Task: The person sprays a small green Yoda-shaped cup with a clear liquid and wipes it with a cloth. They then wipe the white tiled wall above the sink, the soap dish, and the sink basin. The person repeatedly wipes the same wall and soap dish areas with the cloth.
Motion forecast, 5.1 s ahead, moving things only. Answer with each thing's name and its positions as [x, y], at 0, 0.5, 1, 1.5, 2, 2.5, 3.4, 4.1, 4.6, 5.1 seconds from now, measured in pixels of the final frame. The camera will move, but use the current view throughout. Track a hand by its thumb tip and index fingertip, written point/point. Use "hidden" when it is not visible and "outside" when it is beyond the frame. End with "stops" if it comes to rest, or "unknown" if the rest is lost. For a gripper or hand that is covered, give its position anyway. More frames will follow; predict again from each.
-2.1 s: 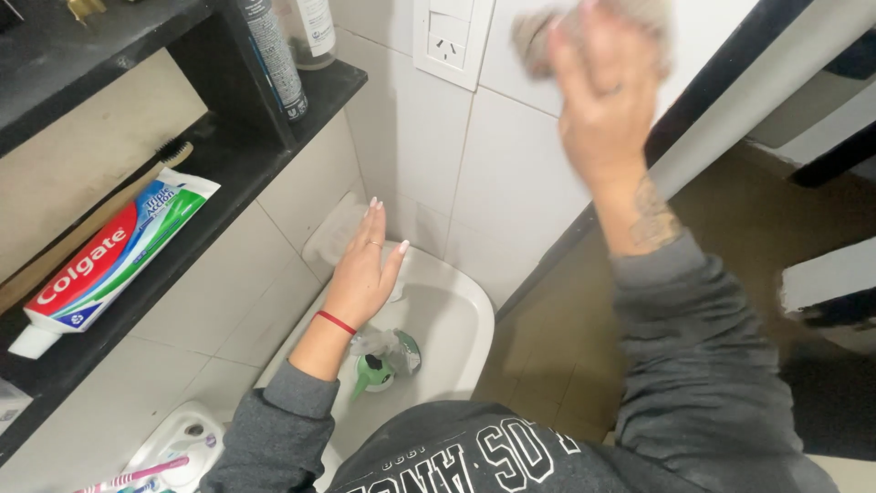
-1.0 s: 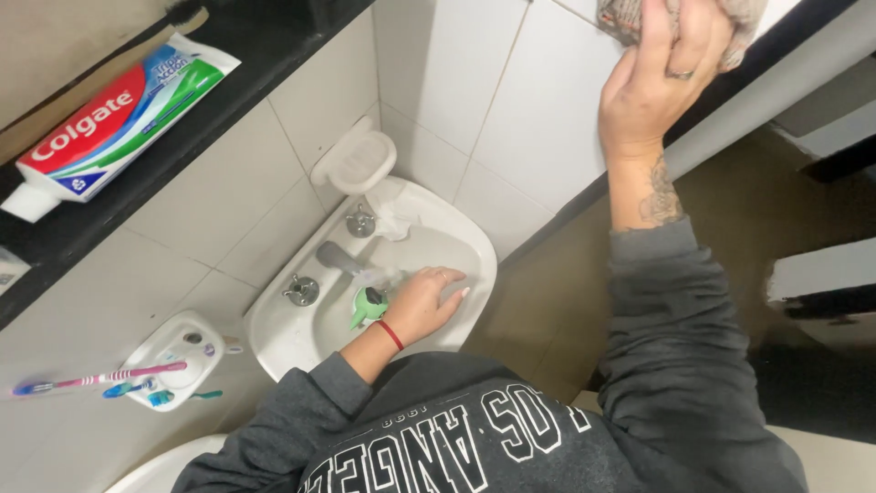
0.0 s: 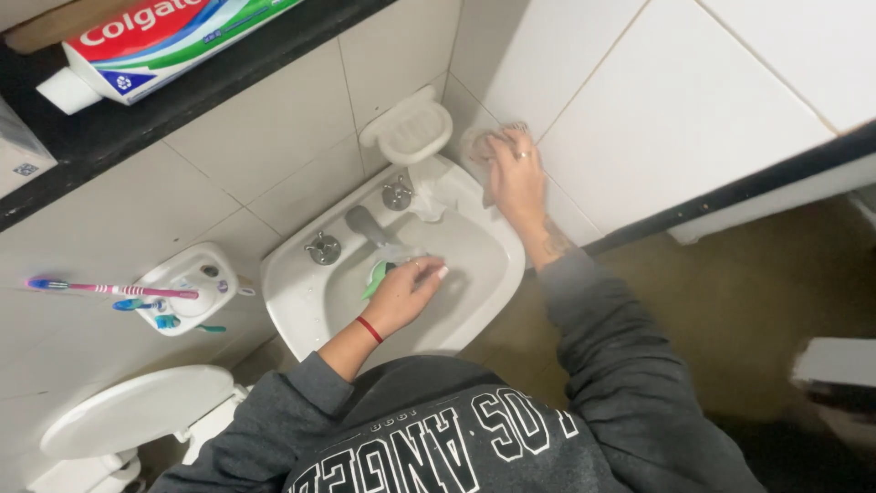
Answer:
beige cleaning cloth: [487, 148] [430, 101] [440, 145] [421, 142] [416, 147] [426, 148] [417, 134] [423, 133] [433, 171] [442, 140]
left hand: [439, 271]/[442, 262] [398, 214]/[409, 221] [386, 193]/[392, 198] [399, 164]/[404, 167] [387, 166]/[398, 172] [387, 170]/[401, 177] [386, 171]/[398, 179] [386, 178]/[401, 183] [372, 192]/[392, 196] [426, 210]/[412, 181]
right hand: [496, 156]/[492, 139] [428, 115]/[434, 106] [431, 163]/[433, 160] [418, 162]/[416, 155] [414, 154]/[412, 151] [422, 160]/[419, 161] [415, 148]/[413, 148] [415, 142]/[414, 140] [435, 148]/[429, 139] [441, 141]/[444, 134]

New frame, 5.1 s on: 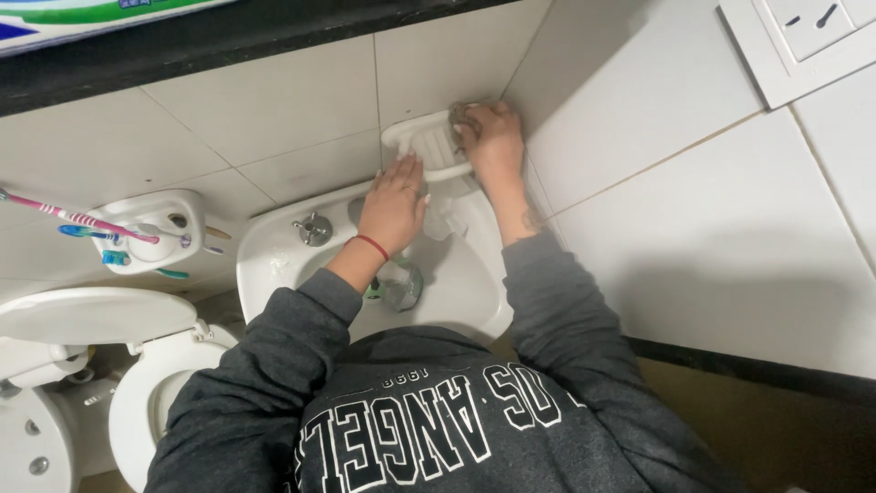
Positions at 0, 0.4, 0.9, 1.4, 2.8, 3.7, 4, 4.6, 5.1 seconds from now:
beige cleaning cloth: [467, 119] [457, 128] [462, 122] [453, 110] [436, 142] [441, 175] [495, 125] [475, 126] [486, 145]
left hand: [425, 196]/[419, 159] [418, 203]/[420, 157] [411, 206]/[423, 161] [406, 206]/[421, 162] stops
right hand: [465, 121]/[470, 112] [460, 136]/[460, 134] [458, 133]/[454, 130] [448, 134]/[444, 133] [440, 149]/[431, 146] [447, 171]/[447, 164] [491, 130]/[492, 124] [479, 126]/[479, 132] [490, 111]/[488, 104]

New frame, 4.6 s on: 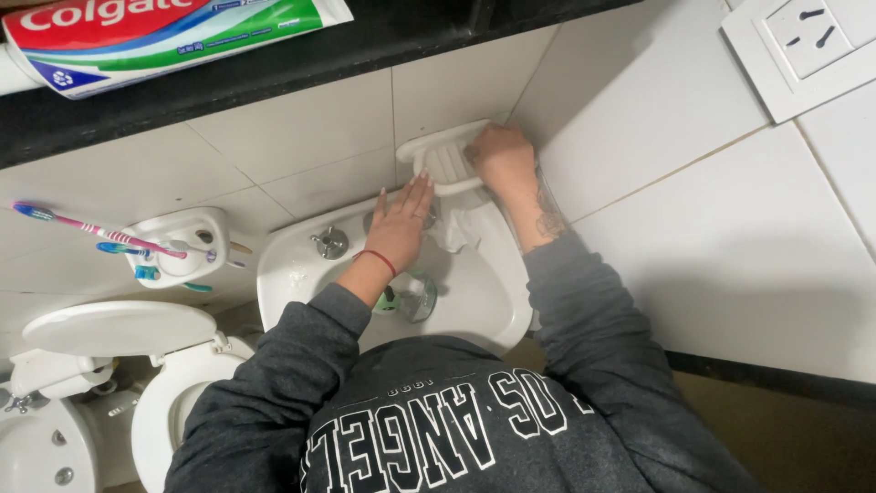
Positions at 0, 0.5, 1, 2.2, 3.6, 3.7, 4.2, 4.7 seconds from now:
beige cleaning cloth: [478, 148] [488, 164] [460, 121] [463, 100] [499, 29] [493, 29] [464, 28] [475, 39]
left hand: [416, 232]/[428, 184] [414, 232]/[426, 181] [413, 230]/[427, 181] [409, 226]/[424, 175] [403, 216]/[424, 168] [405, 216]/[425, 169] [407, 215]/[424, 169] [409, 227]/[417, 170]
right hand: [481, 148]/[481, 153] [490, 133]/[488, 126] [453, 127]/[459, 125] [507, 78]/[504, 69] [528, 22]/outside outside [467, 39]/outside [477, 53]/[485, 28]

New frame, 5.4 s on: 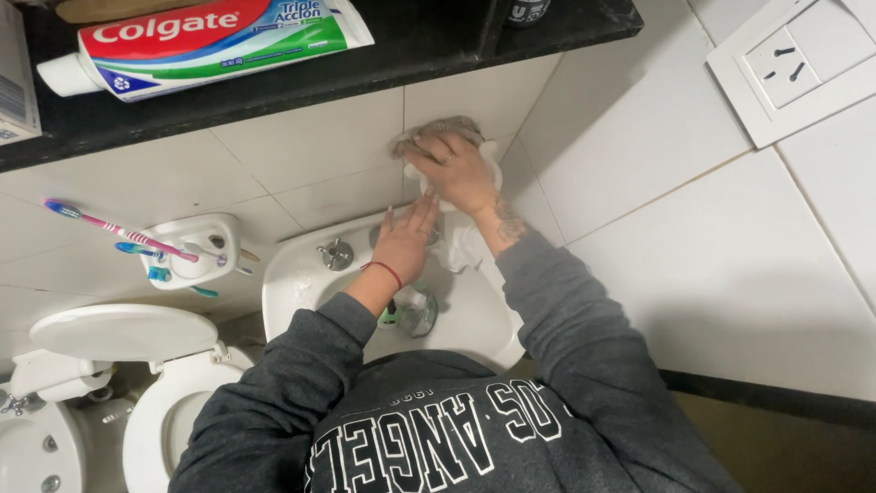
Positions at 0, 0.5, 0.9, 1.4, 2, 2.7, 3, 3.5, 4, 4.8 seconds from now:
beige cleaning cloth: [435, 137] [504, 88] [413, 123] [511, 91] [434, 132] [499, 86] [509, 115] [503, 159] [505, 201] [490, 205]
right hand: [423, 157]/[406, 152] [538, 81]/[529, 51] [401, 151]/[387, 138] [531, 109]/[527, 76] [427, 151]/[410, 145] [543, 63]/[566, 24] [516, 120]/[537, 102] [517, 177]/[526, 151] [529, 198]/[534, 177] [502, 179]/[508, 187]

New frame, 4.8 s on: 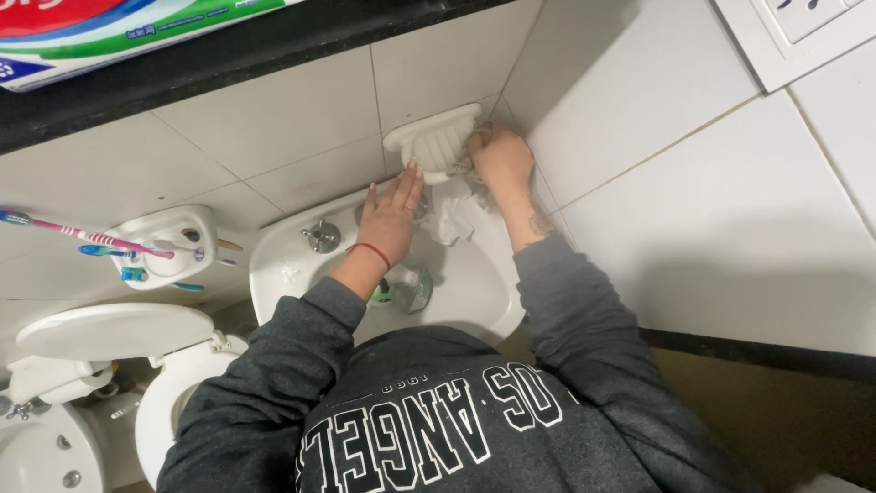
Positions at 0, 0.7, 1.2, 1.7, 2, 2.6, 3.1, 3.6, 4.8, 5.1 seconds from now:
beige cleaning cloth: [472, 164] [474, 130] [477, 184] [463, 172] [476, 123] [466, 162] [436, 218] [449, 117] [408, 185] [470, 237]
left hand: [402, 224]/[417, 175] [401, 226]/[419, 174] [401, 226]/[420, 173] [400, 222]/[420, 172] [402, 224]/[420, 172] [404, 225]/[419, 171] [402, 222]/[419, 169] [395, 199]/[376, 169] [376, 170]/[390, 173] [397, 153]/[398, 156]
right hand: [483, 135]/[490, 143] [475, 139]/[472, 134] [469, 165]/[469, 152] [472, 142]/[467, 133] [474, 126]/[484, 116] [483, 127]/[492, 135] [441, 190]/[451, 192] [462, 103]/[481, 95] [407, 196]/[414, 193] [447, 201]/[450, 186]

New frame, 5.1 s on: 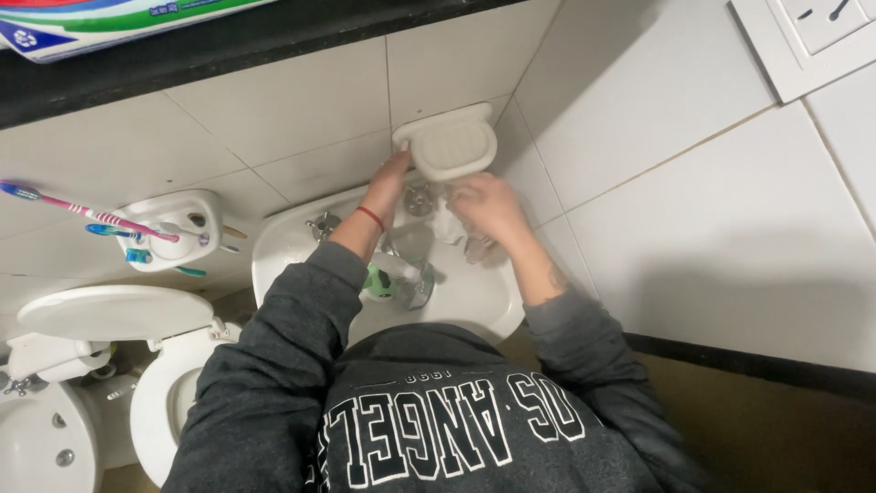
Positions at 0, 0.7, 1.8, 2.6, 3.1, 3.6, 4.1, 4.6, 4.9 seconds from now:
beige cleaning cloth: [475, 236] [488, 192] [464, 210] [474, 149] [491, 183] [479, 145] [464, 145] [430, 156] [424, 174]
left hand: [408, 150]/[407, 155] [427, 157]/[423, 156] [413, 178]/[424, 193] [422, 204]/[425, 169] [418, 210]/[434, 172] [422, 210]/[436, 174] [409, 206]/[407, 165] [416, 210]/[404, 173] [419, 215]/[404, 174]
right hand: [455, 199]/[457, 185] [504, 151]/[503, 145] [476, 175]/[453, 179] [475, 161]/[466, 151] [485, 156]/[481, 152] [480, 159]/[476, 155] [455, 166]/[455, 164] [439, 146]/[439, 138] [431, 161]/[426, 156]

